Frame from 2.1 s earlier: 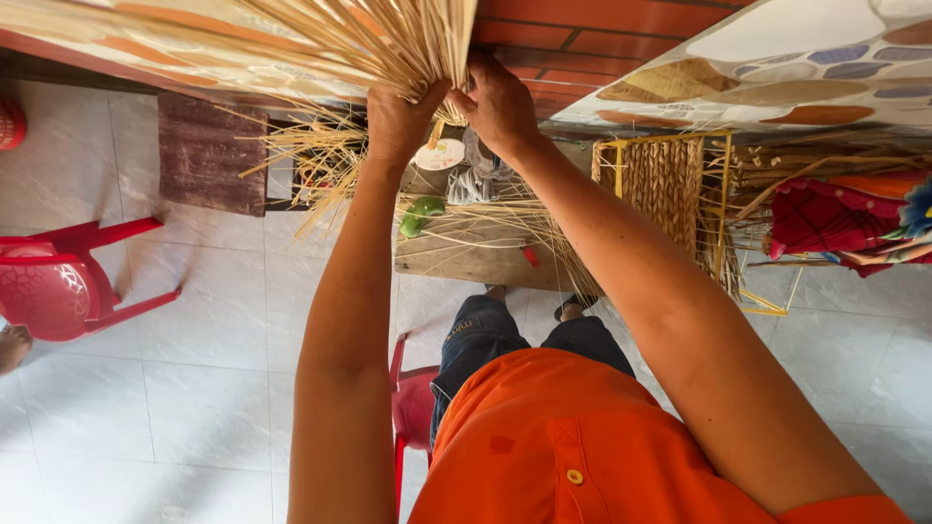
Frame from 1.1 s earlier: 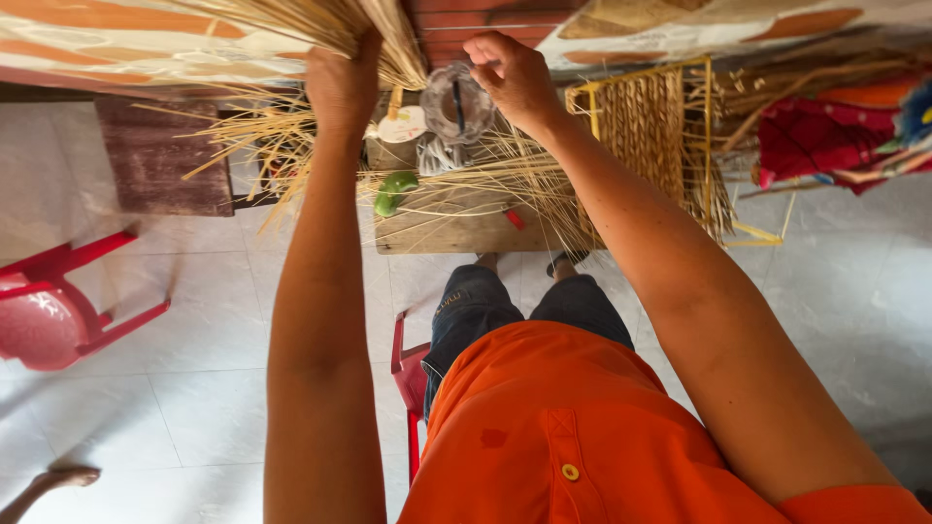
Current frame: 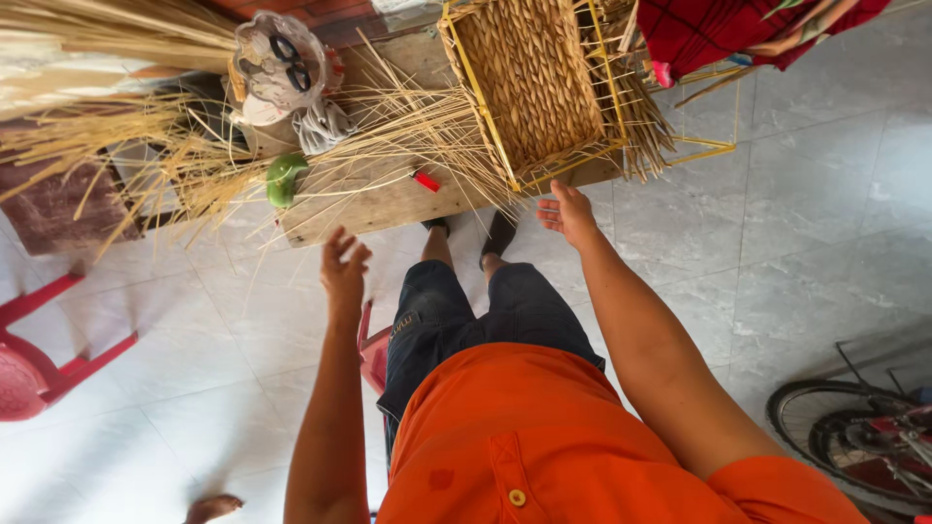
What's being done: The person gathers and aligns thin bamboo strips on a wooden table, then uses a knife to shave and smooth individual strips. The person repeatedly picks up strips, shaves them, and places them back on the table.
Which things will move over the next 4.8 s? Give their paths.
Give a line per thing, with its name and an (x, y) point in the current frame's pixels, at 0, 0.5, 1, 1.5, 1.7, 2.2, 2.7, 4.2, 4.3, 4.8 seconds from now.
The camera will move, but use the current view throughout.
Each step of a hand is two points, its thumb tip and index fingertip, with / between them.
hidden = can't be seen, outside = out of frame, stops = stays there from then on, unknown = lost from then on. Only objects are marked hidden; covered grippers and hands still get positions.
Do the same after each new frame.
woven basket with yellow frame: (530, 84) (551, 75) (515, 116) (498, 153) (505, 156) (557, 41) outside outside stops
left hand: (360, 245)/(341, 227) (383, 285)/(373, 273) (416, 251)/(407, 235) (450, 227)/(431, 197) (458, 242)/(446, 217) (421, 252)/(419, 234) (397, 278)/(395, 262) (384, 311)/(389, 291) (388, 313)/(394, 293) (365, 321)/(376, 319)
right hand: (553, 178)/(552, 182) (551, 160)/(545, 157) (563, 203)/(553, 197) (555, 255)/(558, 236) (558, 239)/(565, 218) (538, 155)/(547, 138) (525, 87)/(527, 63) (493, 258)/(495, 227) (456, 273)/(459, 237) (318, 344)/(313, 314)

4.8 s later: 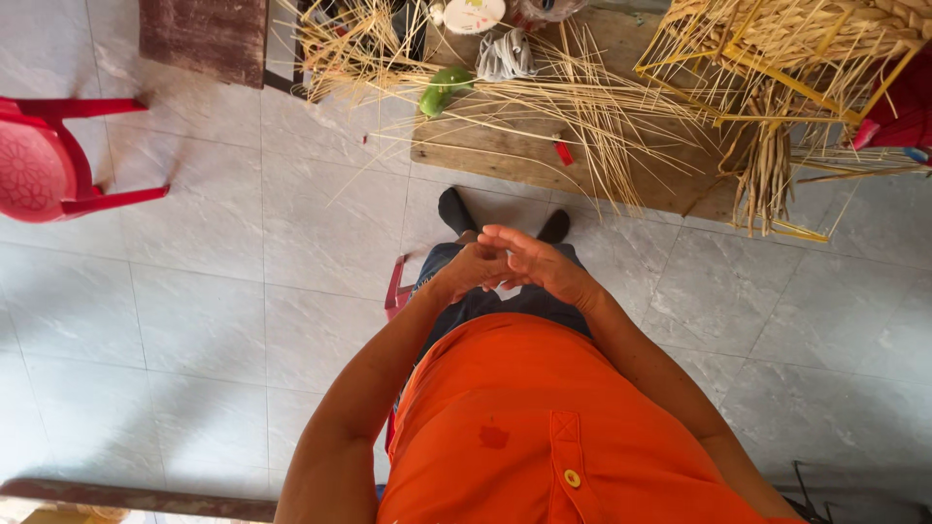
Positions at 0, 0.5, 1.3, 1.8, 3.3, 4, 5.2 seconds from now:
red plastic chair: (399, 298) (399, 298) (399, 298) (449, 313) (421, 297) (423, 273) (422, 296)
red lighter: (564, 151) (564, 151) (564, 151) (564, 151) (564, 151) (564, 151) (528, 146)
left hand: (517, 260)/(516, 264) (505, 235)/(504, 230) (467, 220)/(458, 220) (452, 271)/(446, 255) (474, 315)/(484, 310) (477, 302)/(486, 296) (370, 205)/(374, 201)
right hand: (513, 255)/(488, 229) (490, 221)/(470, 200) (451, 188)/(441, 177) (474, 203)/(469, 199) (471, 196)/(464, 200) (468, 188)/(461, 180) (529, 149)/(545, 135)

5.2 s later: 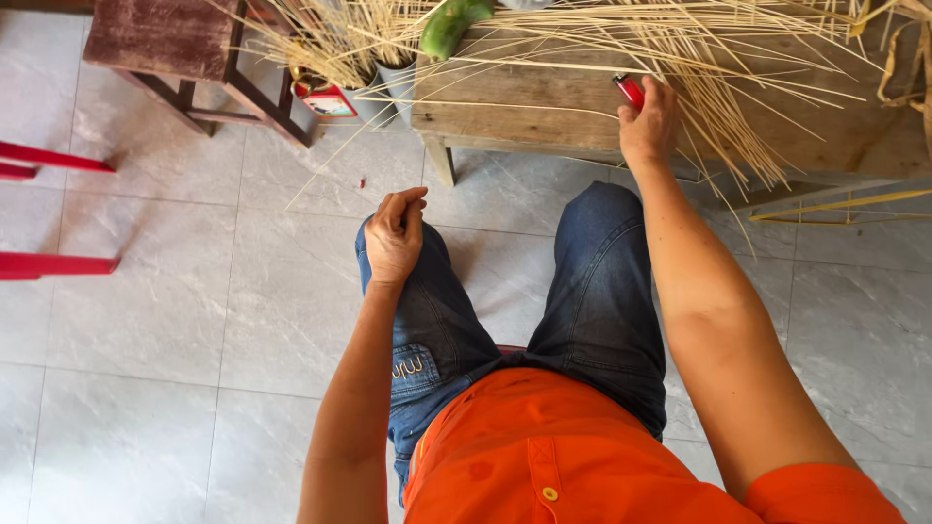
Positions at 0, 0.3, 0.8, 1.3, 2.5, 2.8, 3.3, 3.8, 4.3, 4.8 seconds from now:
red lighter: (631, 92) (636, 96) (816, 127) (829, 143) stops
curved green fruit: (451, 23) (451, 23) (451, 23) (451, 23) (451, 23) (451, 23) (451, 23) (451, 23) (451, 23) (517, 22)
bunch of long bamboo strips: (561, 26) (561, 26) (561, 26) (561, 26) (561, 26) (563, 33) (567, 38) (584, 33) stops
right hand: (623, 112)/(645, 83) (633, 108)/(647, 98) (790, 135)/(810, 134) (674, 54)/(700, 17) (650, 38)/(663, 7) (643, 35)/(650, 27) (651, 39)/(655, 44) (506, 53)/(511, 6) (479, 51)/(464, 1) (526, 58)/(546, 8)

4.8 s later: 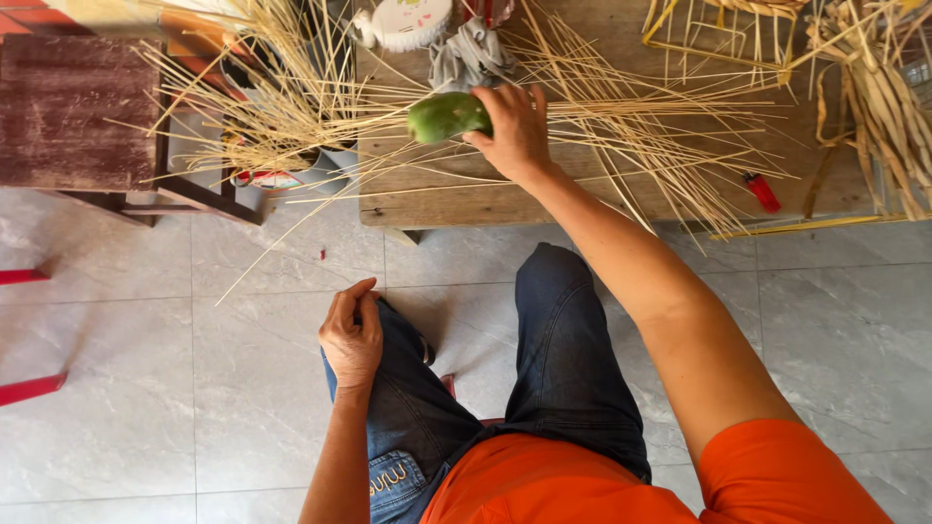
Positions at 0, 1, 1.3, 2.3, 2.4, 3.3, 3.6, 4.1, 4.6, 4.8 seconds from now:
curved green fruit: (449, 116) outside outside hidden hidden hidden hidden hidden hidden hidden
bunch of long bamboo strips: (561, 114) (561, 114) (561, 114) (490, 122) (486, 128) (472, 136) (471, 137) (473, 162) stops
left hand: (364, 293)/(371, 284) (375, 291)/(379, 279) (375, 290)/(381, 280) (371, 290)/(380, 281) (371, 290)/(380, 282) (422, 284)/(423, 277) (478, 259)/(478, 248) (498, 209)/(511, 204) (512, 211)/(516, 200) (516, 211)/(521, 200)
right hand: (465, 139)/(478, 94) (605, 14)/outside (604, 14)/outside (565, 125)/(573, 109) (564, 124)/(574, 114) (557, 137)/(567, 130) (554, 137)/(559, 129) (543, 183)/(546, 153) (656, 138)/(662, 131) (645, 151)/(648, 147)

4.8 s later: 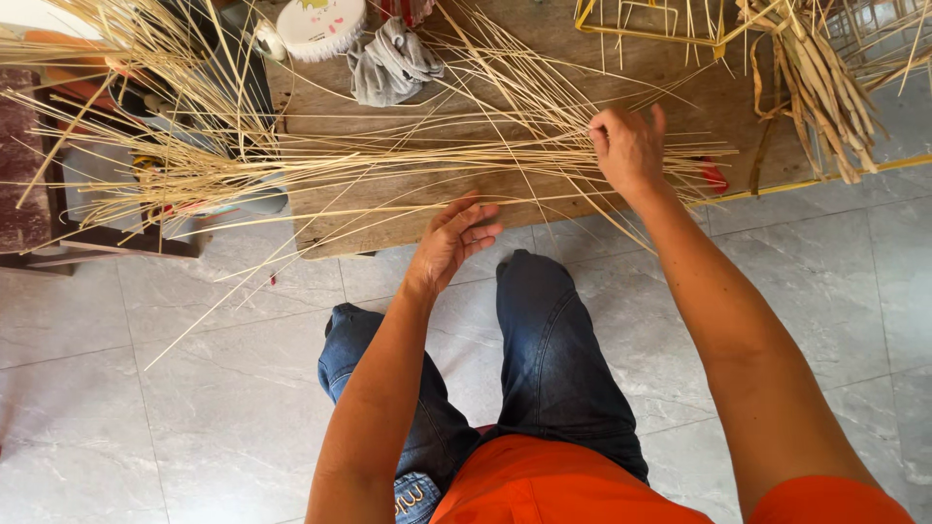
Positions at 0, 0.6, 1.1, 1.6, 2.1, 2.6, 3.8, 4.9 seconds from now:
bunch of long bamboo strips: (425, 157) (411, 161) (402, 193) (399, 199) (394, 193) (394, 190) (416, 190) (424, 174)
crumpled grey cloth: (393, 65) (393, 65) (393, 65) (393, 65) (369, 101) (424, 38) (621, 332) (888, 147)
left hand: (473, 206)/(477, 193) (480, 216)/(492, 213) (458, 197)/(481, 205) (461, 203)/(479, 209) (458, 202)/(486, 214) (458, 199)/(485, 210) (451, 193)/(470, 202) (455, 184)/(471, 197)
right hand: (593, 129)/(595, 124) (494, 156)/(507, 124) (484, 223)/(475, 208) (419, 145)/(415, 89) (381, 120)/(386, 62) (450, 46)/(437, 34) (624, 331)/(618, 332) (890, 153)/(883, 150)

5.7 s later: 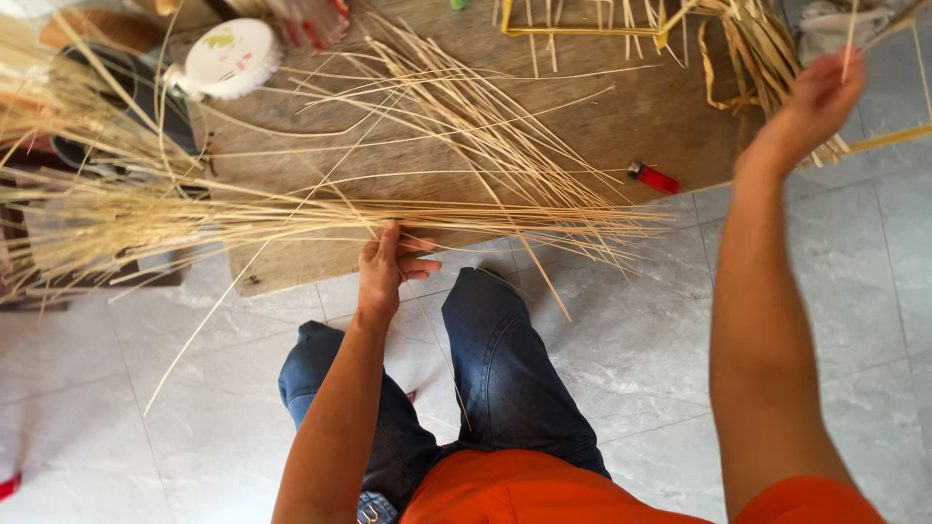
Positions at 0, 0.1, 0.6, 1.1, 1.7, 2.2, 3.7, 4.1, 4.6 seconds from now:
bunch of long bamboo strips: (349, 217) (345, 218) (327, 224) (336, 230) (327, 221) (334, 215) (309, 249) (318, 241) (319, 238)
bunch of short bamboo strips: (495, 124) (495, 124) (495, 124) (495, 124) (495, 124) (495, 124) (496, 88) (457, 138) (457, 138)
left hand: (388, 223)/(412, 228) (389, 224)/(414, 230) (390, 235)/(411, 236) (376, 221)/(403, 229) (395, 223)/(383, 223) (352, 218)/(376, 212) (339, 233)/(367, 222) (360, 225)/(382, 216) (363, 223)/(384, 216)
right hand: (815, 59)/(834, 50) (655, 107)/(654, 107) (392, 178)/(376, 138) (407, 238)/(402, 233) (377, 176)/(364, 159) (380, 226)/(375, 201) (499, 105)/(492, 103) (408, 234)/(398, 224) (383, 318)/(363, 306)

